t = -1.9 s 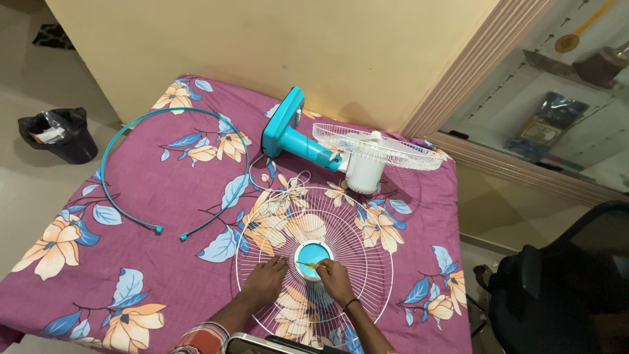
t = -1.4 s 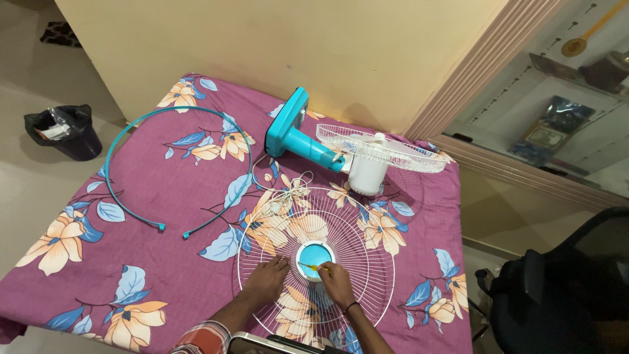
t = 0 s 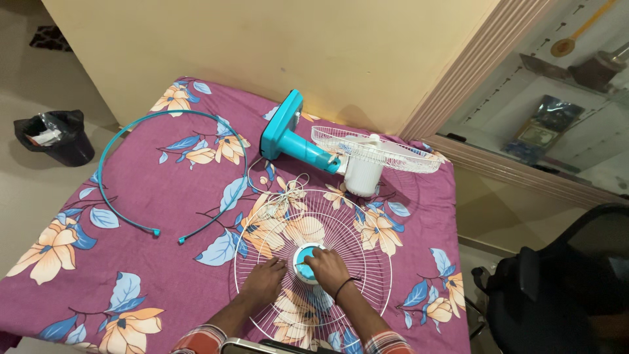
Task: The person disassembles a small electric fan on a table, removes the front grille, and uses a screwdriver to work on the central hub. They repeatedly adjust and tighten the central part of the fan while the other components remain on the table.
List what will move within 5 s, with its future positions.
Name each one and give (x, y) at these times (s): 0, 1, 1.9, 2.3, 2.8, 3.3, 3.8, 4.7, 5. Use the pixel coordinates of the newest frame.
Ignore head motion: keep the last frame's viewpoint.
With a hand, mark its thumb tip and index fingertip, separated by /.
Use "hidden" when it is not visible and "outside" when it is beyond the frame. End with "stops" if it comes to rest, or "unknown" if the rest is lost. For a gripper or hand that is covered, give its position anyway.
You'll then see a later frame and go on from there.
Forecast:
yellow screwdriver: (307, 263) (312, 274) (307, 262) (311, 262) (311, 273) (311, 270) (305, 265) (312, 272) (311, 268)
right hand: (314, 269)/(309, 264) (317, 270)/(314, 286) (311, 263)/(310, 262) (317, 266)/(314, 261) (316, 270)/(319, 286) (313, 268)/(316, 277) (314, 268)/(309, 262) (317, 270)/(318, 286) (311, 267)/(315, 273)

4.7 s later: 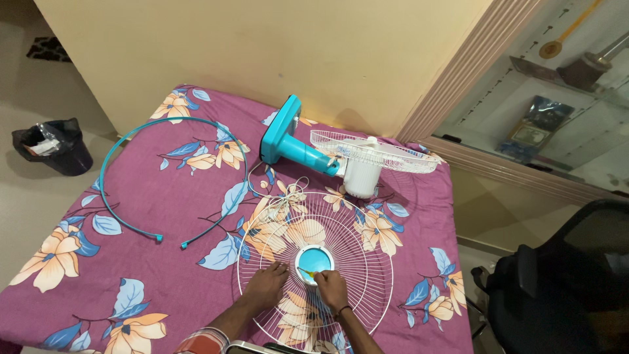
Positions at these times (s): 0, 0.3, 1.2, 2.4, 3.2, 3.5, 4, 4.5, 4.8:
yellow screwdriver: (312, 274) (310, 271) (312, 275) (308, 267) (311, 274) (312, 276) (307, 266) (326, 264) (327, 270)
right hand: (316, 273)/(318, 288) (311, 270)/(315, 276) (316, 272)/(319, 287) (312, 269)/(313, 269) (316, 269)/(317, 284) (316, 272)/(318, 288) (314, 267)/(312, 267) (332, 269)/(330, 262) (332, 279)/(332, 271)

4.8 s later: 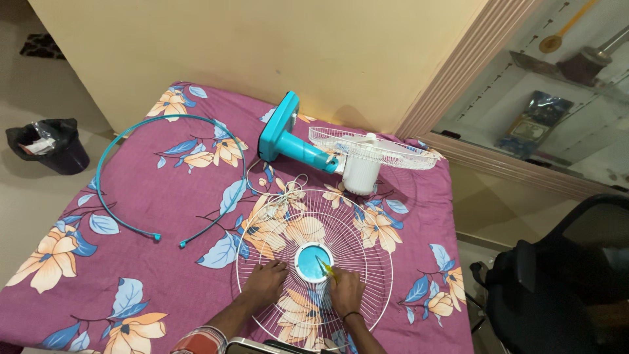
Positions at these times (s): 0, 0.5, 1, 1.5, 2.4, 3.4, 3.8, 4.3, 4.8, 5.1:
yellow screwdriver: (327, 268) (321, 267) (332, 281) (330, 283) (327, 270) stops
tiny metal screw: hidden hidden hidden hidden hidden hidden (337, 268) (397, 290) (436, 316) (442, 331)
left hand: (280, 286)/(286, 271) (278, 275)/(284, 259) (280, 266)/(283, 247) (276, 269)/(279, 253) (277, 270)/(279, 256) (282, 272)/(286, 258) (323, 274)/(328, 259) (400, 296)/(398, 288) (440, 321)/(435, 318) (446, 332)/(440, 329)
right hand: (332, 276)/(332, 269) (321, 272)/(324, 268) (298, 258)/(304, 267) (300, 265)/(304, 266) (299, 262)/(301, 262) (308, 264)/(307, 264) (340, 267)/(336, 265) (397, 285)/(393, 293) (437, 319)/(432, 313) (441, 333)/(441, 326)

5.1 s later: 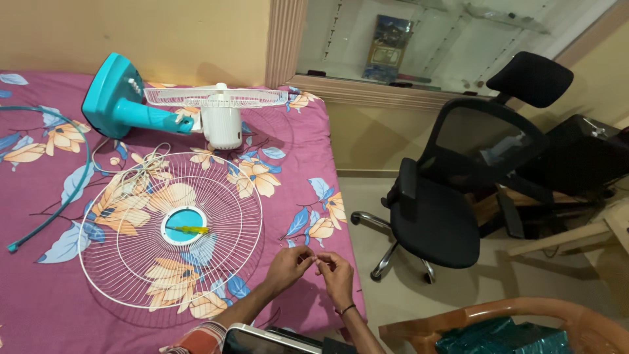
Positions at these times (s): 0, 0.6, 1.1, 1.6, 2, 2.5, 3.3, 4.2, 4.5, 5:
yellow screwdriver: (190, 229) (190, 229) (190, 229) (190, 229) (190, 229) (190, 229) (190, 229) (194, 218) (188, 212) (190, 211)
left hand: (315, 258)/(312, 257) (282, 248)/(288, 240) (247, 244)/(248, 234) (247, 246)/(249, 235) (247, 252)/(249, 240) (191, 269)/(187, 258) (167, 256)/(165, 234) (173, 249)/(169, 217) (171, 256)/(169, 221) (175, 253)/(172, 219)
right hand: (318, 261)/(318, 255) (315, 259)/(316, 258) (303, 255)/(303, 253) (313, 260)/(312, 257) (318, 251)/(316, 249) (253, 240)/(251, 239) (215, 232)/(217, 221) (214, 226)/(213, 220) (209, 214)/(210, 215) (209, 212)/(209, 216)

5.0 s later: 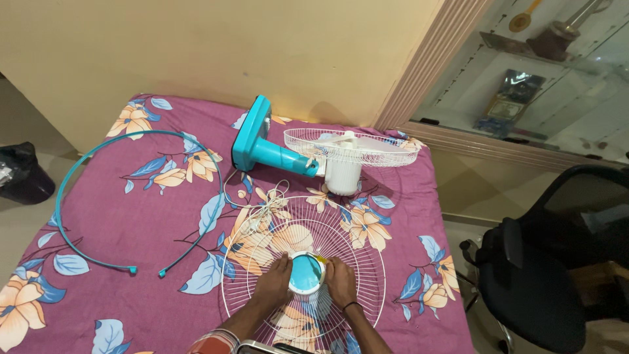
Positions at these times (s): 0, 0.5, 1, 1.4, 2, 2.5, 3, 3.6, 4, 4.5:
right hand: (331, 259)/(327, 261) (333, 262)/(328, 262) (324, 256)/(324, 257) (323, 252)/(324, 258) (319, 254)/(317, 252) (327, 252)/(320, 247) (320, 252)/(323, 254) (321, 251)/(326, 251) (315, 256)/(319, 258) (317, 254)/(320, 256)

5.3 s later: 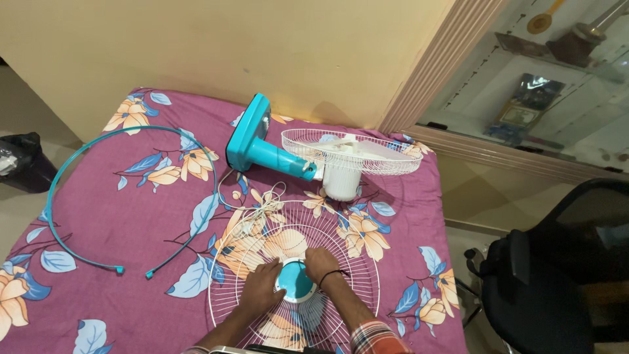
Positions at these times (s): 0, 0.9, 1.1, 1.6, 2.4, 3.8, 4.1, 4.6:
left hand: (284, 295)/(281, 263) (278, 285)/(277, 263) stops

